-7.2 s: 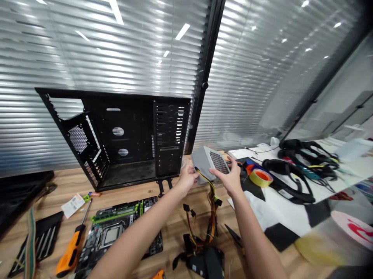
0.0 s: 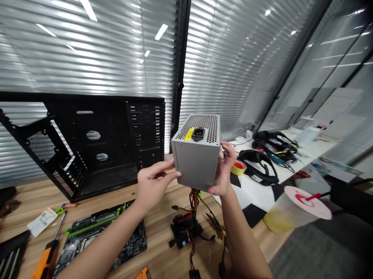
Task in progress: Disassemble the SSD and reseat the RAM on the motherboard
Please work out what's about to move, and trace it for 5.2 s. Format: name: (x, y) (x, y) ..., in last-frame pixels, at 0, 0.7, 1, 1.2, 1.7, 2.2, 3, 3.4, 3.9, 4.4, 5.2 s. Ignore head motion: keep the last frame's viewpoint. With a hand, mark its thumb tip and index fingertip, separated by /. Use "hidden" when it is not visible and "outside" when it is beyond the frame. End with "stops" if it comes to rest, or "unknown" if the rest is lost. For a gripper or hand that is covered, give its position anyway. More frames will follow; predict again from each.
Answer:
gray power supply with cables: (198, 151) (194, 153) (192, 160) (191, 163) (190, 168) stops
small clear zip bag: hidden hidden (170, 161) (170, 161) (170, 161) (170, 161) (172, 159) (176, 155) (185, 147) (185, 144) (187, 142)
left hand: (180, 174)/(175, 161) (182, 164)/(178, 155) (184, 171)/(181, 163) (182, 176)/(183, 168) (183, 180)/(184, 174) (181, 176)/(173, 166) (179, 171)/(172, 156) (173, 163)/(171, 146) (159, 158)/(174, 138) (156, 155)/(172, 133) (150, 153)/(171, 128)
right hand: (207, 192)/(222, 146) (191, 166)/(212, 143) (191, 168)/(205, 149) (190, 168)/(203, 153) (187, 169)/(201, 157) (187, 169)/(201, 158) (186, 169)/(200, 159) (184, 171)/(198, 159) (182, 173)/(197, 160) stops

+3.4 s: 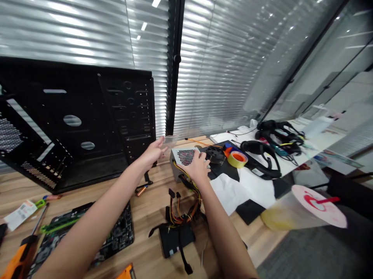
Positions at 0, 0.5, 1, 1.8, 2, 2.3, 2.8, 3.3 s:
small clear zip bag: (168, 146) (175, 139) (174, 135) (176, 133) (176, 132) (176, 133) (163, 151) (166, 153)
left hand: (165, 156)/(164, 136) (143, 152)/(163, 127) (137, 149)/(160, 120) (124, 146)/(157, 114) (121, 146)/(157, 113) (122, 147)/(156, 114) (155, 170)/(165, 142) (165, 166)/(168, 151)
right hand: (177, 163)/(194, 151) (175, 165)/(193, 152) (174, 165)/(192, 152) (174, 163)/(190, 151) (173, 161)/(189, 150) (171, 160)/(189, 149) (180, 150)/(193, 148) (177, 153)/(183, 152)

